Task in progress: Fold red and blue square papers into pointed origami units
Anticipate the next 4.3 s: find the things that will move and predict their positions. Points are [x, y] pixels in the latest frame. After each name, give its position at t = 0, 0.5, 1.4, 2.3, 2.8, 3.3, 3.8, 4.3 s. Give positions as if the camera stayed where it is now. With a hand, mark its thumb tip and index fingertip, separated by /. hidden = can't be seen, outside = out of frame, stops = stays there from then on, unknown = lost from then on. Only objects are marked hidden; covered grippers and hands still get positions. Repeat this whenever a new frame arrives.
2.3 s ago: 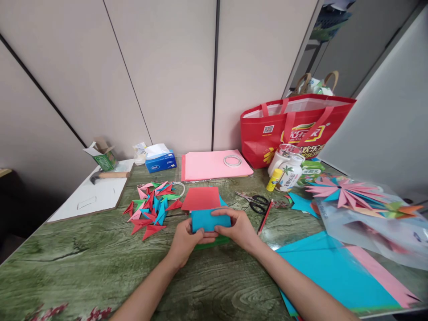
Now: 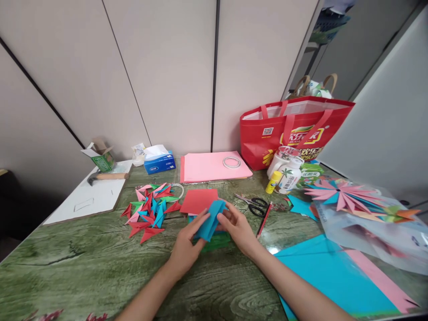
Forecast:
small blue square origami paper: [211, 220] [210, 222] [216, 210] [210, 213] [209, 212] [208, 212] [210, 217] [212, 225]
left hand: [210, 237]/[211, 215] [205, 231]/[201, 208] [198, 226]/[201, 211] [207, 233]/[211, 230] [206, 228]/[201, 213] [204, 226]/[200, 214] [206, 228]/[196, 205] [208, 230]/[206, 222]
right hand: [219, 215]/[216, 201] [213, 223]/[212, 202] [223, 213]/[221, 211] [217, 220]/[210, 215] [211, 229]/[213, 220] [212, 228]/[225, 197] [212, 230]/[216, 215] [212, 232]/[213, 217]

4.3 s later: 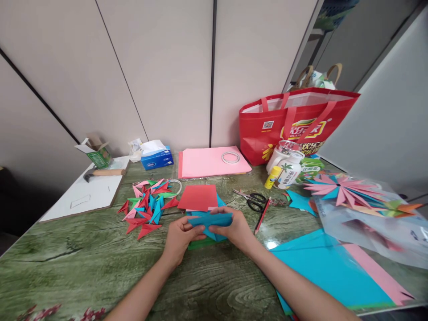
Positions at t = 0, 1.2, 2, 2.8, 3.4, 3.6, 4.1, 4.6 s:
left hand: [205, 227]/[204, 219] [205, 227]/[204, 225] [202, 221]/[200, 229] [212, 232]/[206, 236] [212, 232]/[211, 233] [208, 227]/[206, 234] [208, 229]/[210, 232] [205, 225]/[208, 229]
right hand: [209, 229]/[211, 214] [211, 224]/[216, 225] [211, 223]/[218, 224] [211, 221]/[213, 219] [212, 220]/[216, 221] [210, 224]/[217, 226] [210, 225]/[215, 211] [209, 229]/[221, 199]

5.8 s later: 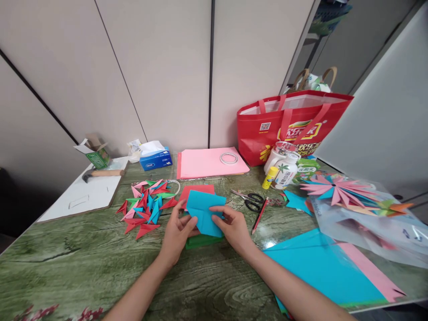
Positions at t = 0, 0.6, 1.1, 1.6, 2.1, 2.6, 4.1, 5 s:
left hand: [198, 218]/[194, 203] [195, 218]/[195, 208] [199, 223]/[201, 211] [202, 226]/[203, 211] [203, 226]/[201, 210] [203, 227]/[201, 209] [202, 227]/[202, 214] [199, 224]/[199, 212]
right hand: [213, 217]/[209, 212] [214, 228]/[201, 219] [206, 222]/[208, 221] [208, 220]/[212, 218] [206, 223]/[208, 220] [207, 222]/[208, 219] [213, 221]/[213, 216] [222, 212]/[213, 210]

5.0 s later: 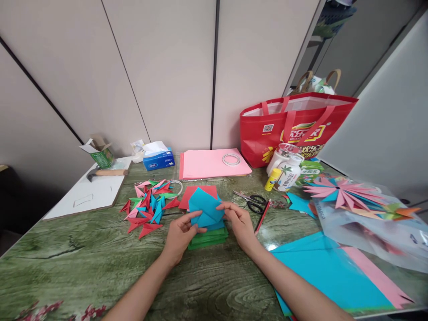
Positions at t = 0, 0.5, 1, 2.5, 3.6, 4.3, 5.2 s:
left hand: [202, 224]/[202, 212] [199, 217]/[188, 200] [199, 221]/[199, 209] [208, 230]/[203, 209] [209, 229]/[202, 207] [207, 229]/[204, 214] [200, 226]/[200, 212]
right hand: [225, 212]/[216, 211] [215, 218]/[213, 211] [209, 219]/[206, 221] [209, 221]/[216, 218] [210, 221]/[218, 218] [209, 222]/[214, 220] [225, 210]/[224, 207]

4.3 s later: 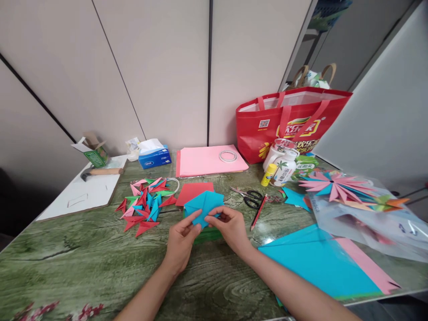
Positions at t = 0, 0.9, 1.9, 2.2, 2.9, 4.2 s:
small blue square origami paper: [204, 208] [201, 209] [197, 214] [195, 213] [197, 211] [197, 211]
left hand: [203, 225]/[200, 211] [196, 223]/[195, 209] [192, 219]/[194, 208] [191, 218]/[192, 205] [192, 220]/[194, 206] [199, 224]/[196, 207]
right hand: [205, 219]/[210, 217] [221, 206]/[219, 204] [215, 219]/[202, 214] [206, 231]/[200, 216] [204, 223]/[206, 221] [206, 219]/[206, 218]

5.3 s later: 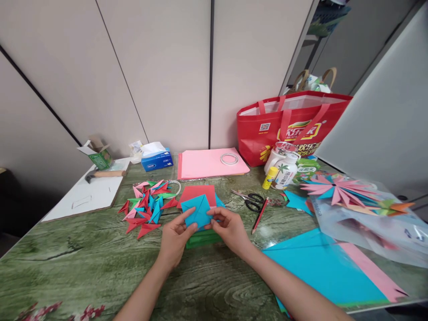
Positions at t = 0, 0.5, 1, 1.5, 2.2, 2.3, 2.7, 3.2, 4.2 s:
small blue square origami paper: [197, 212] [198, 211] [202, 221] [207, 231] [198, 217] [197, 215] [200, 215] [202, 217] [205, 215]
left hand: [198, 224]/[194, 207] [197, 225]/[195, 205] [192, 218]/[191, 205] [205, 229]/[206, 227] [195, 220]/[190, 206] [196, 222]/[193, 208] [199, 227]/[199, 213] [200, 226]/[202, 217] [198, 224]/[197, 218]
right hand: [210, 222]/[208, 216] [210, 219]/[205, 217] [215, 218]/[206, 215] [210, 219]/[206, 216] [200, 239]/[193, 237] [203, 234]/[195, 233] [205, 227]/[205, 222] stops

